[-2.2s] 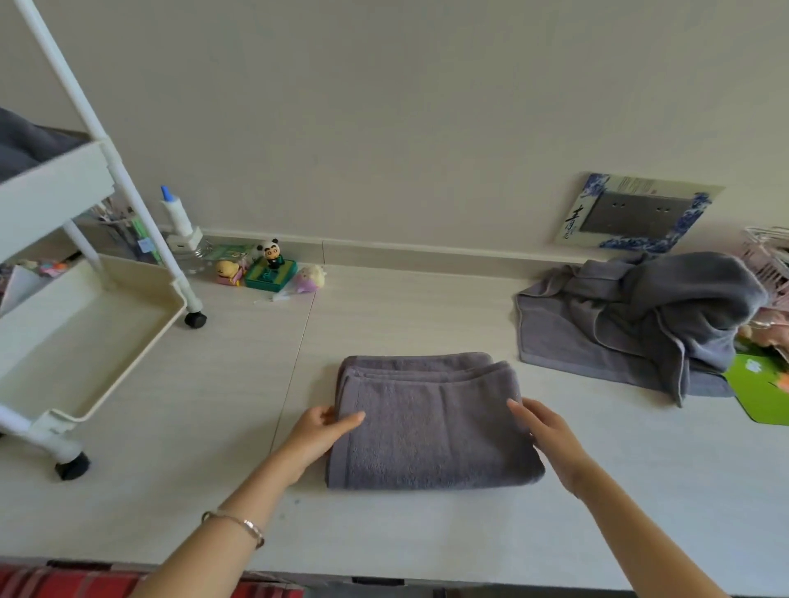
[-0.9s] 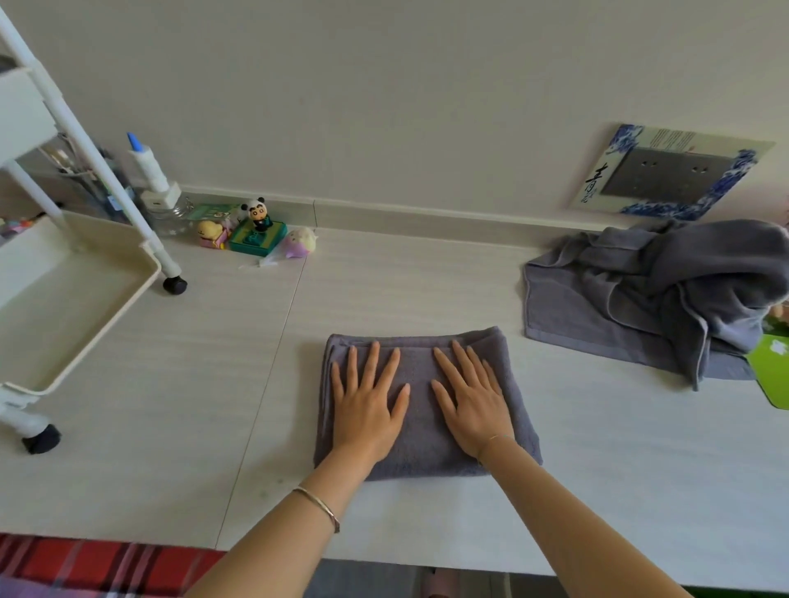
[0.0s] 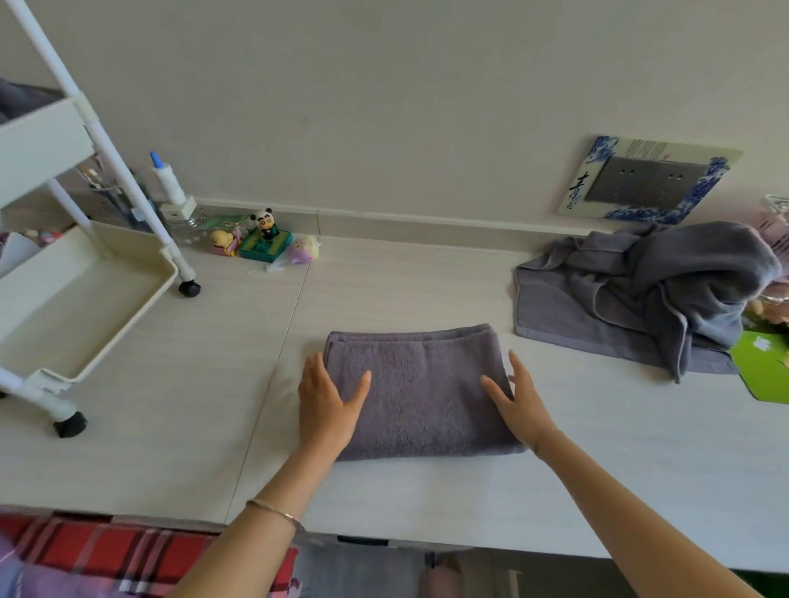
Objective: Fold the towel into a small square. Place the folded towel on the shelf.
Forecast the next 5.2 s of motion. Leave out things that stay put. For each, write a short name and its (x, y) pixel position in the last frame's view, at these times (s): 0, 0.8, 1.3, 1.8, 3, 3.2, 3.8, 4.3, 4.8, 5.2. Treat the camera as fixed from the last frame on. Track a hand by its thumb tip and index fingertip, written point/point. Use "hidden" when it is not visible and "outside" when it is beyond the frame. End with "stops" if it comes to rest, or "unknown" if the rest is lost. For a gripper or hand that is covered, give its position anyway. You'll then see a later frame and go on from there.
gray-purple towel: (422, 395) (391, 359) (61, 156) outside outside outside outside outside stops
left hand: (367, 372)/(313, 350) (296, 349)/(307, 354) outside outside outside outside outside outside outside (216, 169)/(197, 145)
right hand: (483, 374)/(508, 348) (478, 346)/(470, 344) (243, 98)/(223, 114) outside/(30, 40) outside outside outside outside (106, 126)/(79, 98) (340, 182)/(326, 152)

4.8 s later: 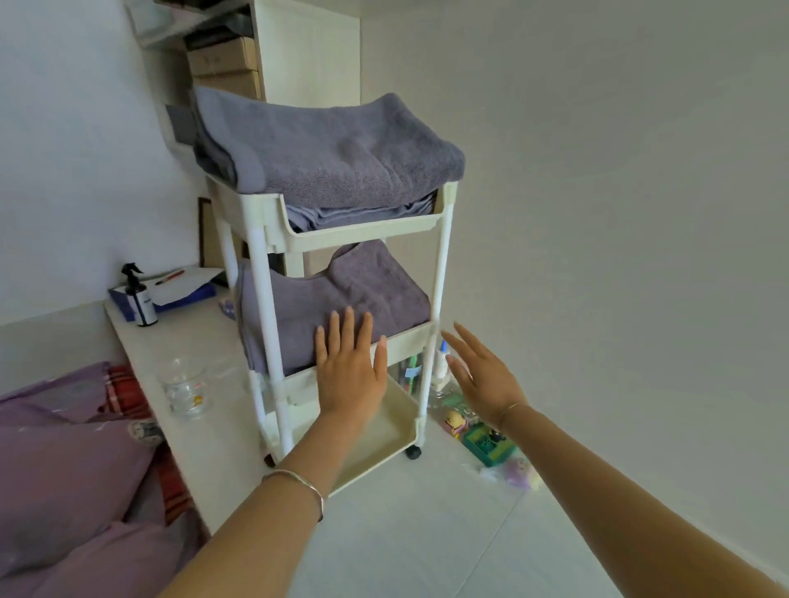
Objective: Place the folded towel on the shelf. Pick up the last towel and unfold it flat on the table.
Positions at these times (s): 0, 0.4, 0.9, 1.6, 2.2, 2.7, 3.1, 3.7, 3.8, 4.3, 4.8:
left hand: (382, 338)/(366, 317) (522, 444)/(508, 402) outside outside outside outside outside outside outside outside outside
right hand: (449, 358)/(442, 331) (638, 505)/(628, 459) outside outside outside outside outside outside outside outside outside

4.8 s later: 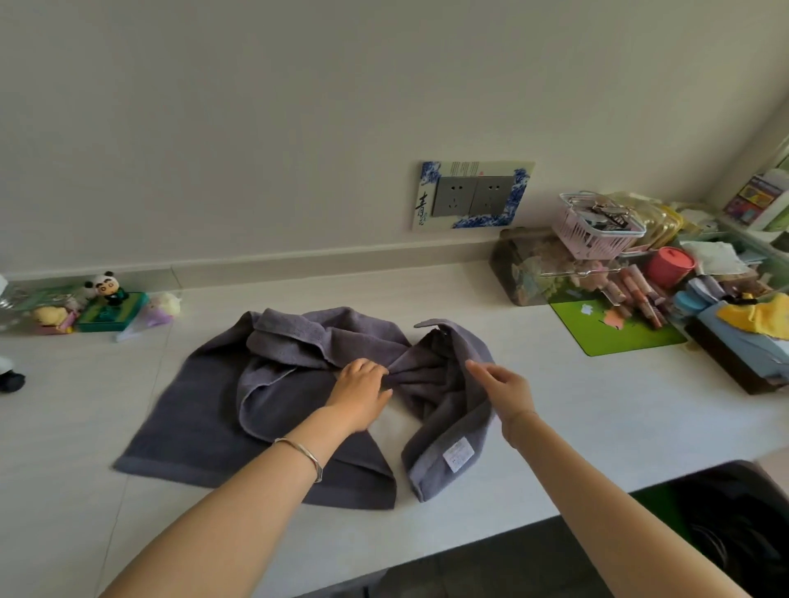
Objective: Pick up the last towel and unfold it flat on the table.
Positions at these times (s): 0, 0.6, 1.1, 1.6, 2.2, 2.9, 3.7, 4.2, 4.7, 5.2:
gray-purple towel: (333, 382) (347, 378) (358, 380) (441, 376) (406, 401) (412, 407) (405, 406) (414, 399) (419, 398) (421, 391)
left hand: (393, 384)/(386, 366) (402, 347)/(398, 347) (414, 304)/(410, 310) (452, 228)/(448, 230) (511, 358)/(503, 339) (524, 351)/(504, 327) (525, 347)/(510, 322) (597, 387)/(571, 358) (601, 383)/(574, 351) (599, 382)/(573, 352)
right hand: (466, 364)/(468, 374) (452, 374)/(476, 373) (510, 329)/(504, 343) (649, 262)/(638, 259) (578, 375)/(590, 364) (629, 352)/(640, 374) (608, 332)/(610, 314) (664, 399)/(667, 388) (688, 415)/(686, 413) (690, 412)/(689, 405)

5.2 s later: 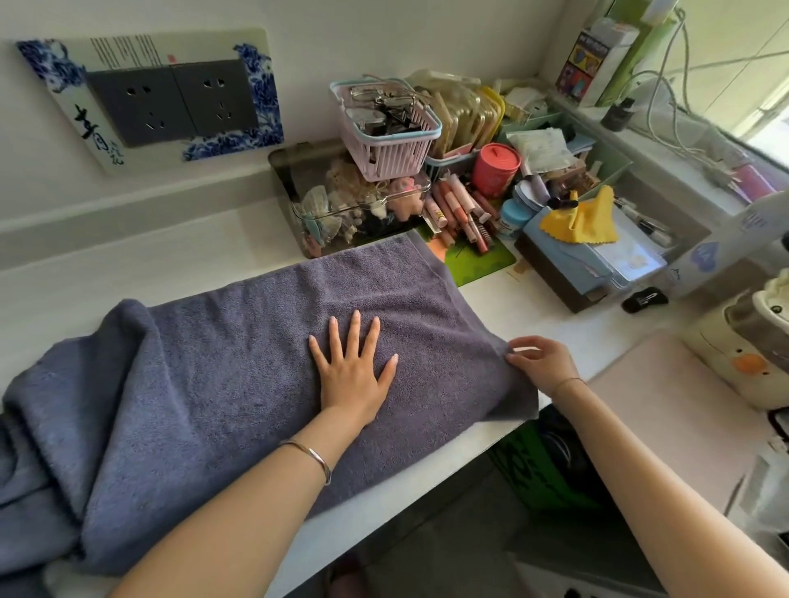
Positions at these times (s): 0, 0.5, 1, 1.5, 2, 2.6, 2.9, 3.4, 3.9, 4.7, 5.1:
gray-purple towel: (185, 413) (168, 432) (127, 462) (57, 490) outside (64, 501) outside outside (68, 508) (117, 474) (117, 474)
left hand: (395, 354)/(373, 314) (321, 373)/(313, 324) outside outside outside outside outside outside outside outside (106, 506)/(97, 449)
right hand: (507, 358)/(506, 349) (454, 350)/(464, 327) outside outside outside (25, 387)/(64, 366) (7, 308)/(26, 308) (138, 396)/(153, 361) (147, 417)/(161, 372) outside (243, 426)/(267, 368)

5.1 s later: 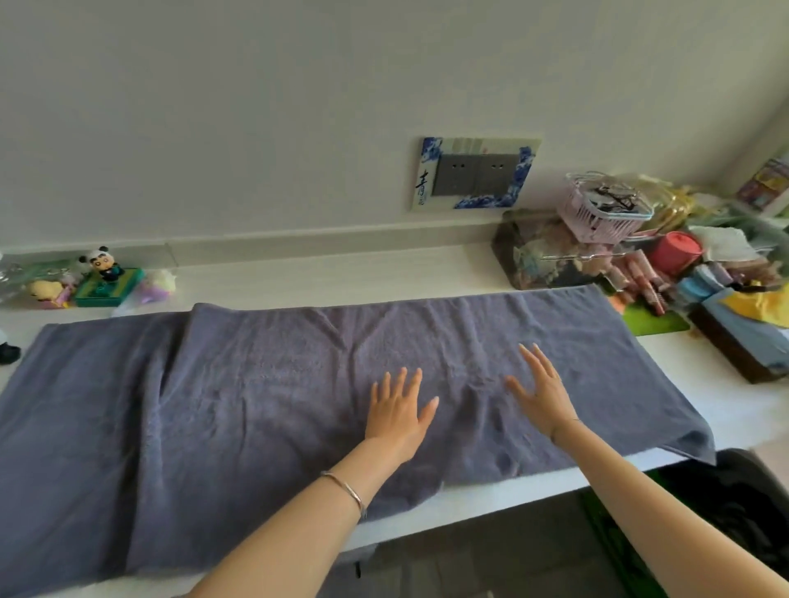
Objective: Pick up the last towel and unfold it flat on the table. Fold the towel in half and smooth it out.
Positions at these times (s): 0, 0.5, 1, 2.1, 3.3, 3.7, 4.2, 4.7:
gray-purple towel: (345, 407) (345, 407) (378, 416) (381, 418) (321, 427) (307, 426) (312, 427) (323, 416)
left hand: (433, 395)/(418, 364) (554, 394)/(534, 364) (572, 384)/(547, 357) (609, 383)/(559, 355) (330, 416)/(339, 428) (354, 419)/(364, 438) (370, 452)/(367, 453) (358, 394)/(362, 396)
right hand: (504, 378)/(518, 346) (642, 364)/(664, 352) (697, 369)/(699, 376) (683, 343)/(681, 333) (376, 386)/(375, 377) (398, 413)/(393, 418) (398, 385)/(394, 351) (401, 310)/(398, 309)

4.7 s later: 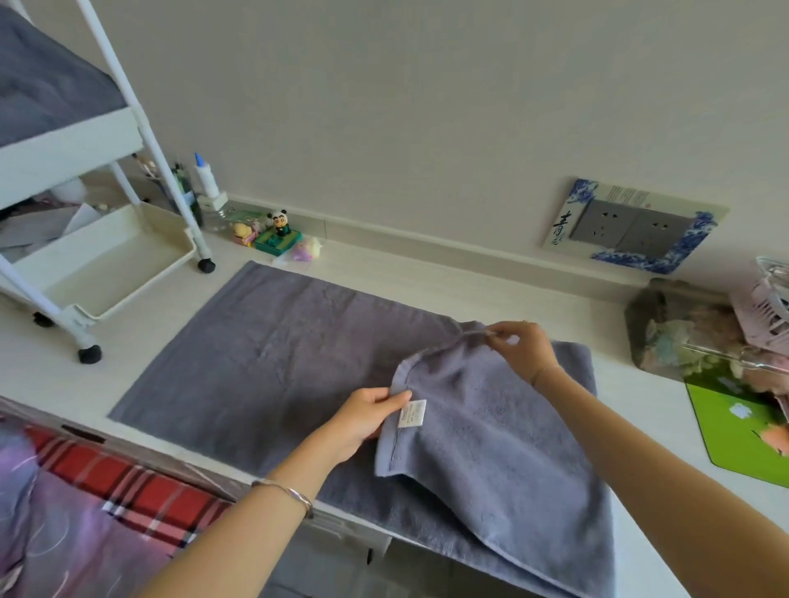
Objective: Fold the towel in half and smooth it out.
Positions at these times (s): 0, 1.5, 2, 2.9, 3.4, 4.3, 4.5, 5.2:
gray-purple towel: (388, 407) (305, 362) (299, 338) (338, 370) (339, 383) (318, 385) stops
left hand: (413, 394)/(417, 398) (197, 335)/(194, 340) (199, 298)/(192, 304) (256, 312)/(252, 317) (211, 386)/(217, 384) (230, 355)/(231, 321) (277, 372)/(286, 345) (322, 367)/(334, 349)
right hand: (483, 337)/(481, 335) (282, 288)/(294, 279) (269, 249)/(275, 254) (336, 317)/(348, 298) (258, 376)/(267, 359) (260, 375)/(279, 356) (286, 380)/(307, 358) (400, 394)/(414, 376)

